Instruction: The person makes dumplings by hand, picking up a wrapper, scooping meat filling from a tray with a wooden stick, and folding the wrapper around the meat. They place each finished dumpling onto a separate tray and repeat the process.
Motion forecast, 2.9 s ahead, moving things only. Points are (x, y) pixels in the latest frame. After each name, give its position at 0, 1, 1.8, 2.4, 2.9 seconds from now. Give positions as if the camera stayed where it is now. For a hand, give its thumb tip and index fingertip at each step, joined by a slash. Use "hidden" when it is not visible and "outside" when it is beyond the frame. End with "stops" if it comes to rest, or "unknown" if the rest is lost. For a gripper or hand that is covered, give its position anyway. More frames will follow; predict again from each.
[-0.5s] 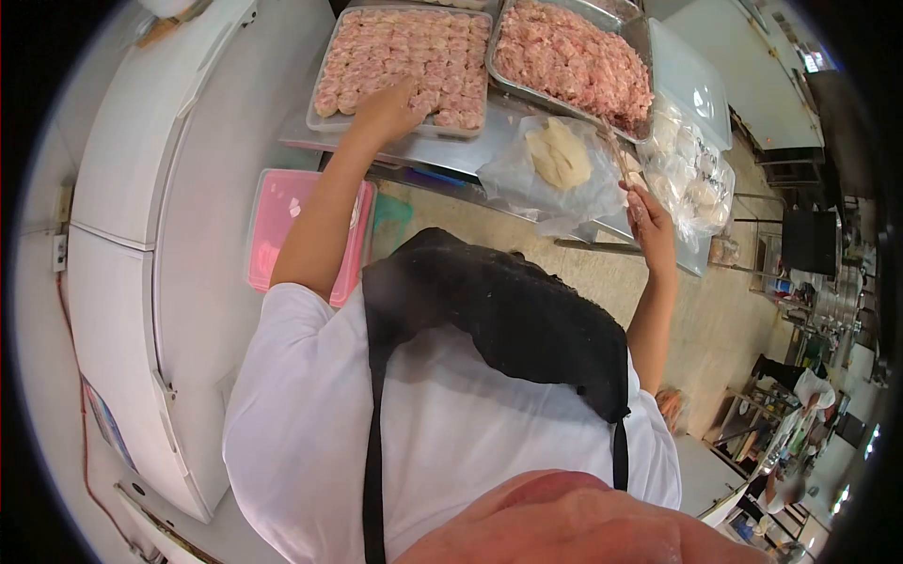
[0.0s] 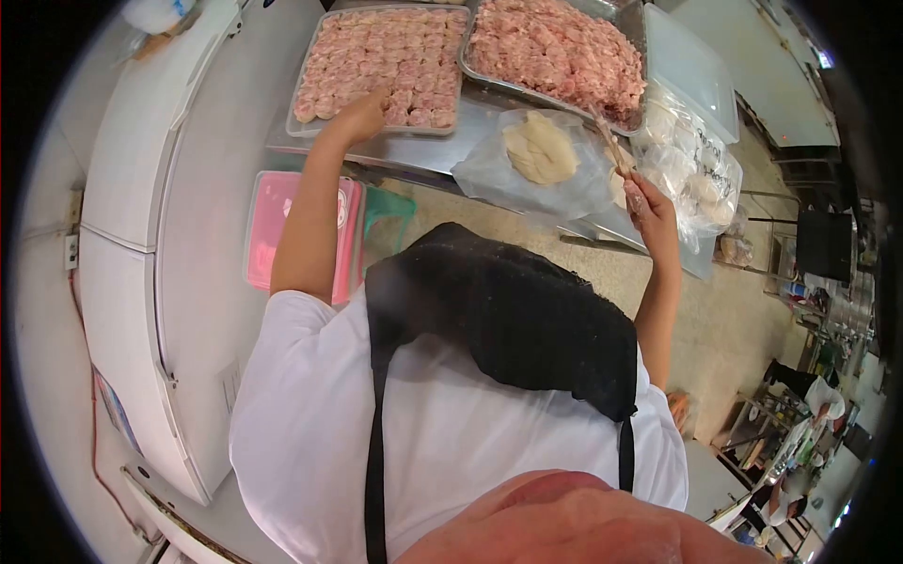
wooden stick: (612, 147) (658, 104) (622, 107) (639, 88) (647, 112)
round dumpling wrapper: hidden (545, 129) (523, 62) (575, 72) (542, 69)
left hand: (378, 108)/(385, 89) (542, 133)/(534, 129) (504, 41)/(518, 42) (562, 51)/(572, 56) (536, 48)/(543, 45)
right hand: (628, 186)/(621, 177) (670, 114)/(671, 116) (635, 111)/(637, 114) (646, 98)/(638, 95) (664, 123)/(671, 130)

